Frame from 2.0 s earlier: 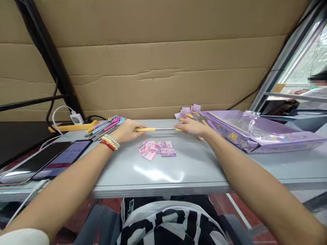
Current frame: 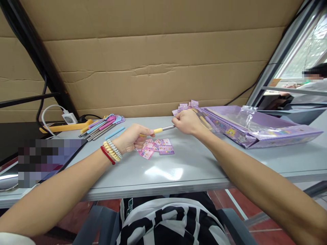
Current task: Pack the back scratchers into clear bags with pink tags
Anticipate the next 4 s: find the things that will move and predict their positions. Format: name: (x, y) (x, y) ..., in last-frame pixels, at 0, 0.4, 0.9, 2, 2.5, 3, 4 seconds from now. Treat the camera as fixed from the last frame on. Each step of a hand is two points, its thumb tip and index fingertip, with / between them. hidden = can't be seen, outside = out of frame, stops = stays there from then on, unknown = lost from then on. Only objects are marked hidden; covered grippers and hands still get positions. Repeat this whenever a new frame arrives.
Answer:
yellow telescopic back scratcher: (163, 129) (165, 131) (164, 132) (155, 127) (154, 127) (156, 128) (172, 109)
left hand: (154, 132)/(154, 141) (159, 136)/(155, 141) (157, 140)/(152, 139) (144, 128)/(141, 131) (147, 128)/(140, 134) (155, 130)/(158, 129) (115, 115)/(116, 118)
right hand: (175, 121)/(176, 128) (174, 122)/(176, 129) (172, 126)/(178, 128) (165, 132)/(168, 130) (165, 128)/(166, 129) (159, 127)/(165, 125) (238, 98)/(244, 97)

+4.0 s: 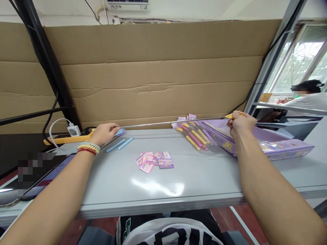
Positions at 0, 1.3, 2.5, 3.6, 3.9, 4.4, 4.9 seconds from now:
yellow telescopic back scratcher: (171, 122) (170, 119) (151, 138) (162, 123) (162, 125) (161, 128) (154, 141)
left hand: (118, 128)/(118, 130) (117, 126)/(117, 128) (155, 139)/(149, 145) (123, 128)/(124, 129) (123, 131)/(122, 130) (132, 133)/(132, 134) (153, 142)/(152, 145)
right hand: (231, 113)/(237, 112) (235, 106)/(237, 110) (160, 133)/(162, 137) (211, 114)/(210, 118) (207, 113)/(205, 118) (200, 115)/(198, 120) (162, 137)/(161, 137)

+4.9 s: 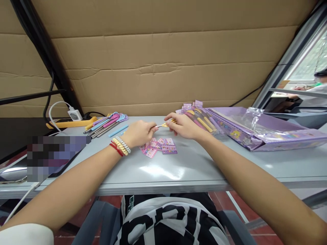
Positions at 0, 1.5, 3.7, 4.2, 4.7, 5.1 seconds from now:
yellow telescopic back scratcher: (156, 127) (146, 130) stops
clear plastic bag: hidden hidden (246, 116) (252, 95) (165, 119) (167, 125)
pink and purple tag: (170, 150) (169, 146) (171, 141) stops
left hand: (156, 128)/(154, 131) (148, 131)/(145, 133) stops
right hand: (166, 123)/(164, 123) (169, 148)/(174, 145) (247, 122)/(249, 121) (246, 101)/(248, 98) (178, 125)/(177, 123) (173, 131)/(170, 118)

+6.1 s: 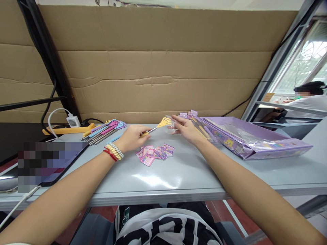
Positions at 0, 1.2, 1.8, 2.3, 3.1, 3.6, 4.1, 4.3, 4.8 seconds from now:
yellow telescopic back scratcher: (151, 131) (151, 131) (151, 131) (151, 131) (152, 124) (156, 129) (162, 127) (166, 126) (170, 123)
clear plastic bag: (170, 124) (170, 116) (163, 119) (161, 120) (171, 114) (183, 113) (185, 112) (192, 109) (201, 104)
left hand: (148, 134)/(152, 131) (151, 137)/(152, 139) (152, 136)/(151, 139) (152, 136)/(151, 128) (149, 130)/(155, 121) (155, 136)/(161, 124) (150, 137)/(145, 142) (152, 137)/(148, 140) (150, 137)/(152, 128)
right hand: (171, 123)/(170, 114) (177, 119)/(172, 112) (169, 126)/(163, 114) (163, 136)/(158, 119) (164, 133)/(164, 136) (169, 120)/(167, 124) (175, 117)/(174, 119) (171, 121)/(170, 122) (168, 124)/(166, 124)

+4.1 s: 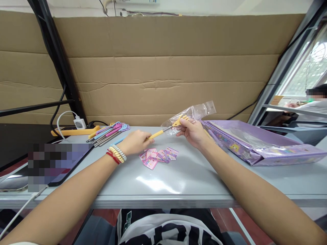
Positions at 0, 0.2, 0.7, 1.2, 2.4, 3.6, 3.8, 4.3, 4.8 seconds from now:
yellow telescopic back scratcher: (166, 130) (170, 129) (173, 126) (176, 126) (180, 124) (179, 124) (178, 124) (177, 123) (167, 133)
clear plastic bag: (189, 116) (196, 113) (205, 108) (204, 108) (194, 114) (182, 119) (181, 119) (180, 120) (167, 131)
left hand: (153, 140)/(148, 145) (156, 140)/(151, 143) (153, 140)/(156, 131) (152, 142)/(160, 131) (156, 141)/(161, 132) (160, 144)/(167, 136) (161, 145)/(168, 137) (164, 144)/(167, 138) (164, 141)/(163, 133)
right hand: (178, 120)/(177, 122) (175, 125)/(174, 125) (172, 127)/(170, 127) (175, 125)/(173, 125) (171, 130)/(171, 131) (164, 142)/(163, 142) (165, 142)/(163, 143) (165, 141)/(163, 142) (168, 153)/(167, 153)

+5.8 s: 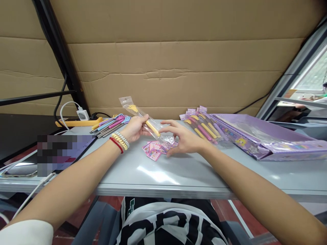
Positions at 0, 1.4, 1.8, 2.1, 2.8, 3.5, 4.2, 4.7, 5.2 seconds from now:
yellow telescopic back scratcher: (145, 120) (160, 124) (160, 130) (161, 132) (154, 126) (175, 112) (161, 115) (156, 114) (159, 125)
clear plastic bag: (148, 123) (160, 123) (160, 128) (161, 131) (153, 123) (173, 109) (160, 109) (159, 111) (164, 122)
left hand: (150, 116)/(152, 122) (167, 138)/(167, 129) (165, 141)/(164, 133) (163, 141)/(159, 131) (169, 140)/(166, 125) (162, 128)/(161, 131) (168, 134)/(166, 128) (150, 133)/(152, 129) (148, 139)/(149, 136)
right hand: (166, 153)/(159, 134) (162, 137)/(170, 138) (164, 139)/(165, 132) (161, 139)/(168, 140) (166, 145)/(174, 142) (184, 130)/(191, 129) (161, 136)/(168, 133) (172, 149)/(171, 139) (176, 148)/(175, 142)

